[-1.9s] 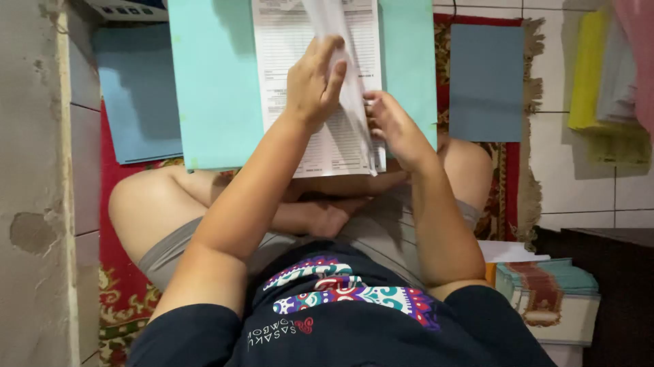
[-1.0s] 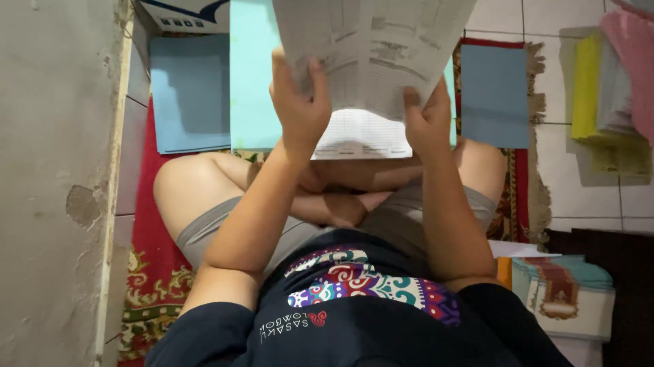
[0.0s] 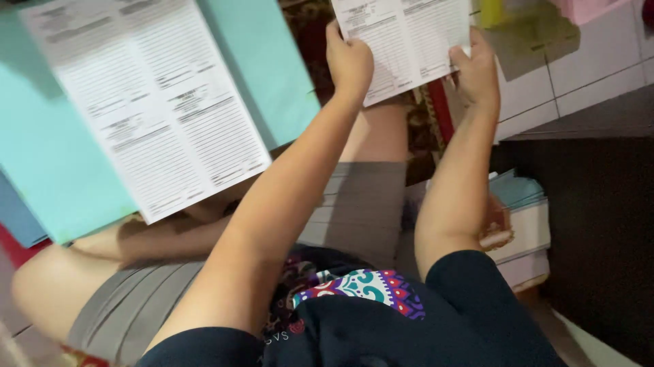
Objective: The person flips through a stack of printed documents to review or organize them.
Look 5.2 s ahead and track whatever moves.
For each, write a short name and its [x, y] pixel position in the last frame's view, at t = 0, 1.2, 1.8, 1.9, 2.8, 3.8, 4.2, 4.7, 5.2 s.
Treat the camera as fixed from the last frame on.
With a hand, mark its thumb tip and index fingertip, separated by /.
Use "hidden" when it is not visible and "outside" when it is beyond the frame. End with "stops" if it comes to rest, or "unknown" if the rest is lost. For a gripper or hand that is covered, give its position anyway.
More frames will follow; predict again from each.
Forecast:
batch of white printed forms: [401, 20] [385, 23] stops
thick stack of white printed forms: [145, 97] [145, 97] [145, 97] [145, 97] [145, 97] [155, 113] [164, 107] [157, 107] [159, 104]
mint green paper-covered board: [133, 92] [133, 92] [133, 92] [133, 92] [170, 81] [121, 115] stops
left hand: [348, 45]/[344, 18] [373, 60]/[350, 59] [104, 151]/[73, 134] [56, 177]/outside [54, 138]/[55, 142] [180, 129]/[183, 107] [194, 122]/[190, 104] stops
right hand: [449, 47]/[450, 24] [429, 54]/[425, 37] [355, 92]/[349, 84] [318, 93]/[322, 70] [322, 56]/[329, 65] [274, 158]/[277, 158] [275, 166]/[279, 159] [261, 179]/[261, 166] [255, 177]/[259, 166]

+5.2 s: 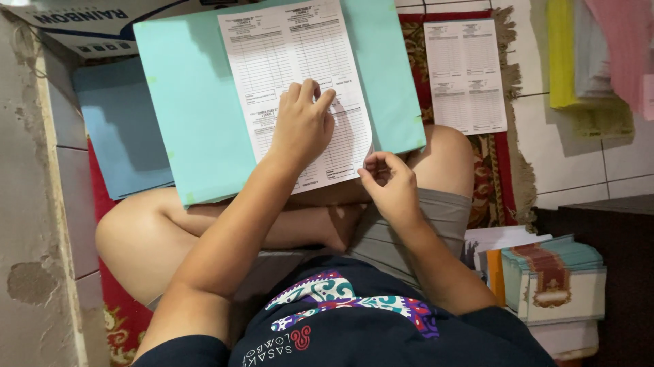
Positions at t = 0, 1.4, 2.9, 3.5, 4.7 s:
left hand: [324, 114]/[331, 97] [333, 103]/[317, 122] [331, 100]/[315, 124] [329, 97]/[317, 123] [328, 95]/[315, 123]
right hand: [360, 171]/[367, 162] [368, 177]/[364, 172] [369, 182]/[359, 173] stops

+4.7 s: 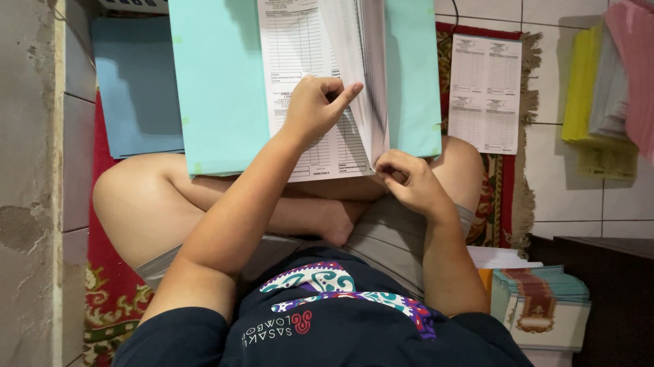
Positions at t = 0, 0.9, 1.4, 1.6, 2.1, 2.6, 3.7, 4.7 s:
left hand: [358, 84]/[339, 111] [358, 85]/[339, 111] [357, 84]/[331, 80] [346, 94]/[355, 64] [367, 91]/[343, 95] [365, 91]/[343, 96] [359, 81]/[348, 92] [360, 84]/[344, 94]

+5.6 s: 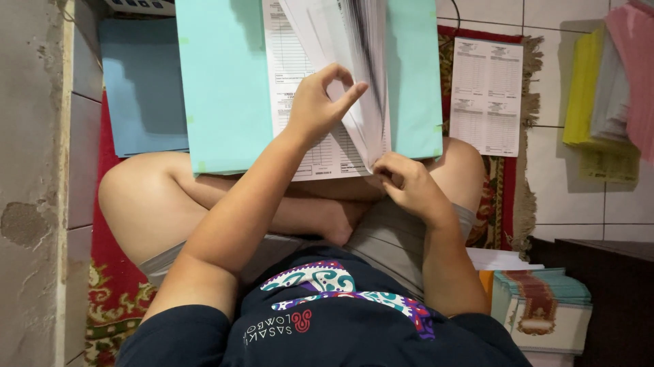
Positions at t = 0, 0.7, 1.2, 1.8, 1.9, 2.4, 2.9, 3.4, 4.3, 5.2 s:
left hand: [365, 84]/[351, 90] [360, 83]/[346, 90] [360, 83]/[346, 90] [349, 89]/[356, 78] [358, 85]/[354, 84] [363, 87]/[349, 86] [360, 87]/[349, 85] [360, 88]/[349, 86] [362, 85]/[348, 89] [354, 91]/[335, 64]

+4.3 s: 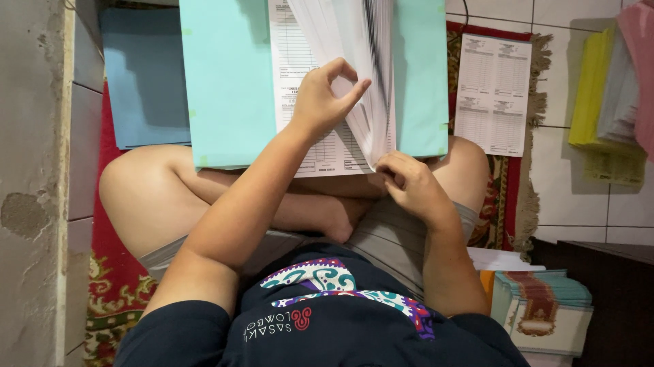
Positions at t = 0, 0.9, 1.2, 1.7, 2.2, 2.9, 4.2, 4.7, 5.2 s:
left hand: [368, 81]/[353, 85] [359, 87]/[340, 59] [367, 80]/[358, 86] [368, 80]/[351, 89] [367, 79]/[349, 88] [366, 72]/[354, 78] [359, 80]/[329, 21] [353, 85]/[361, 90] [373, 61]/[349, 66]

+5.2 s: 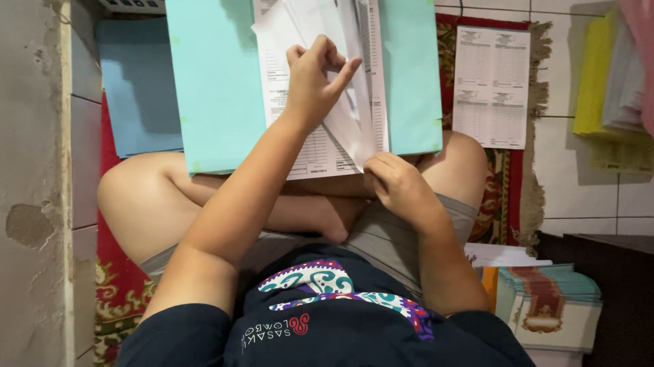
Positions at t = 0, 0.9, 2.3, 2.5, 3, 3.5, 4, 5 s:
left hand: [359, 59]/[335, 65] [352, 55]/[328, 70] [349, 56]/[330, 70] [349, 56]/[331, 70] [342, 62]/[346, 62] [351, 49]/[338, 58] [354, 52]/[330, 62] [356, 54]/[330, 64]

